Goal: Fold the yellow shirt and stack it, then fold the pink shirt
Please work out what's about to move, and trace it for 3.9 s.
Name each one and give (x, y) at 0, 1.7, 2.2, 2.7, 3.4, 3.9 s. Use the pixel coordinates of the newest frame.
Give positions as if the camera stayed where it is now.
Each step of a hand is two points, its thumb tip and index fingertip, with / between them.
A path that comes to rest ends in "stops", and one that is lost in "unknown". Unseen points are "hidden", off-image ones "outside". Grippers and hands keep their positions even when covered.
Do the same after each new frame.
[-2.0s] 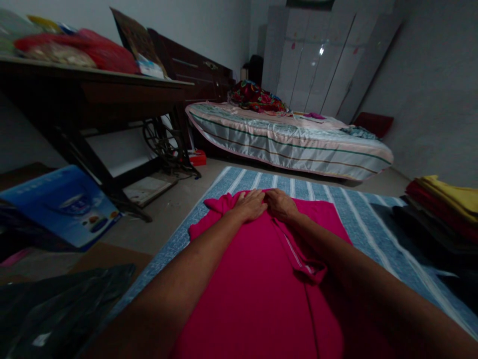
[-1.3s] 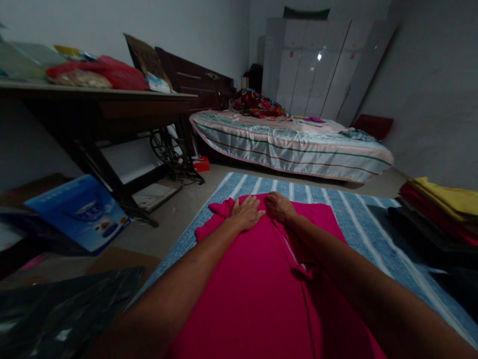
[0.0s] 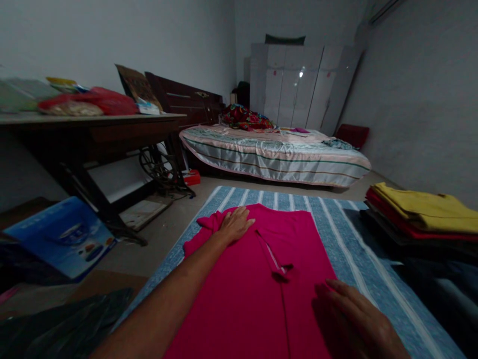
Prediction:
pink shirt: (252, 284) outside outside outside outside outside
right hand: (339, 316)/(323, 296) (358, 351)/(346, 337) (358, 349)/(347, 338) stops

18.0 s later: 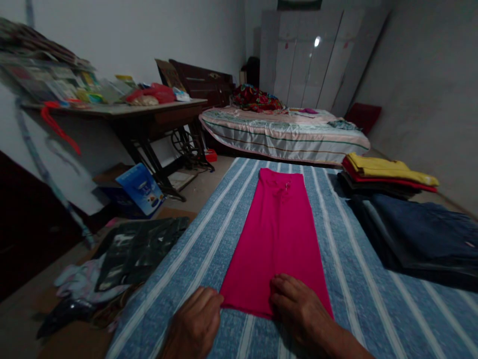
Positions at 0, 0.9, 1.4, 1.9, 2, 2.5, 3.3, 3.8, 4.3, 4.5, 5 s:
pink shirt: (278, 237) (283, 232) (280, 235) (281, 233) (281, 233) (280, 236) (281, 217) (280, 213) (276, 209) stops
left hand: (216, 304)/(225, 310) (226, 297)/(236, 296) (219, 298)/(227, 308) (231, 282)/(233, 294) (238, 274)/(243, 278) (257, 280)/(256, 252) (269, 221)/(266, 207) (269, 223)/(268, 210) (267, 191)/(267, 186) stops
right hand: (282, 308)/(269, 303) (279, 312)/(271, 309) (279, 309)/(269, 312) (272, 308)/(264, 304) (269, 304)/(263, 303) (263, 302)/(261, 297) (281, 189)/(280, 191) (281, 193)/(286, 197) (278, 189)/(283, 196) (281, 183)/(286, 190) (262, 169)/(262, 170)

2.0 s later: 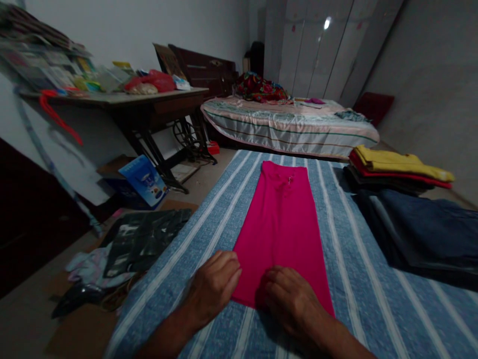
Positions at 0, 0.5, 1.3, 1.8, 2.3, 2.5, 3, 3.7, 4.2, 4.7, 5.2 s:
pink shirt: (282, 227) (281, 231) (282, 211) (282, 208) (278, 203) (277, 200) stops
left hand: (237, 269)/(242, 272) (256, 274)/(256, 246) (270, 215)/(268, 201) (270, 217)/(269, 204) (268, 185)/(269, 179) (267, 187)/(269, 179) (267, 185)/(269, 178) (267, 185)/(270, 176) (267, 184)/(266, 172) (272, 182)/(266, 174) (272, 181)/(266, 174)
right hand: (269, 299)/(262, 297) (262, 296)/(260, 291) (283, 183)/(283, 185) (284, 187)/(288, 191) (280, 183)/(285, 190) (284, 177)/(288, 184) (264, 162)/(264, 163) (263, 161)/(265, 162) (263, 161)/(264, 160) (262, 162)/(263, 158) (283, 161)/(282, 161)

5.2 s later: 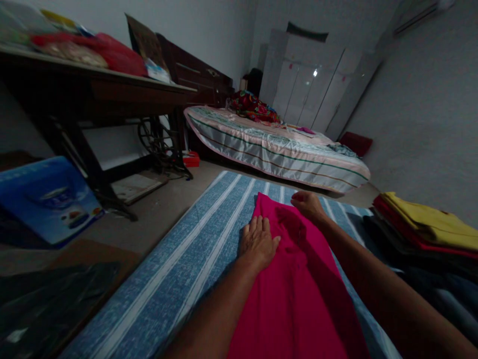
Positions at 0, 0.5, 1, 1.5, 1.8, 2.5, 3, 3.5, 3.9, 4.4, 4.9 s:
pink shirt: (291, 274) (284, 272) (284, 270) (291, 272) (293, 267) (312, 259) (319, 265) stops
left hand: (278, 237)/(266, 219) (260, 207)/(264, 207) (259, 208)/(262, 202) (264, 209)/(263, 201) (264, 209)/(264, 200) (263, 205)/(264, 202) (259, 209)/(263, 209) (273, 242)/(270, 226) (262, 216)/(265, 211) (259, 210)/(261, 203) (261, 209)/(262, 202)
right hand: (293, 202)/(290, 201) (296, 221)/(293, 221) (299, 218)/(296, 220) (307, 218)/(312, 217) (308, 222)/(309, 217) (307, 227)/(308, 226) (319, 235)/(315, 233) (323, 229)/(324, 230) stops

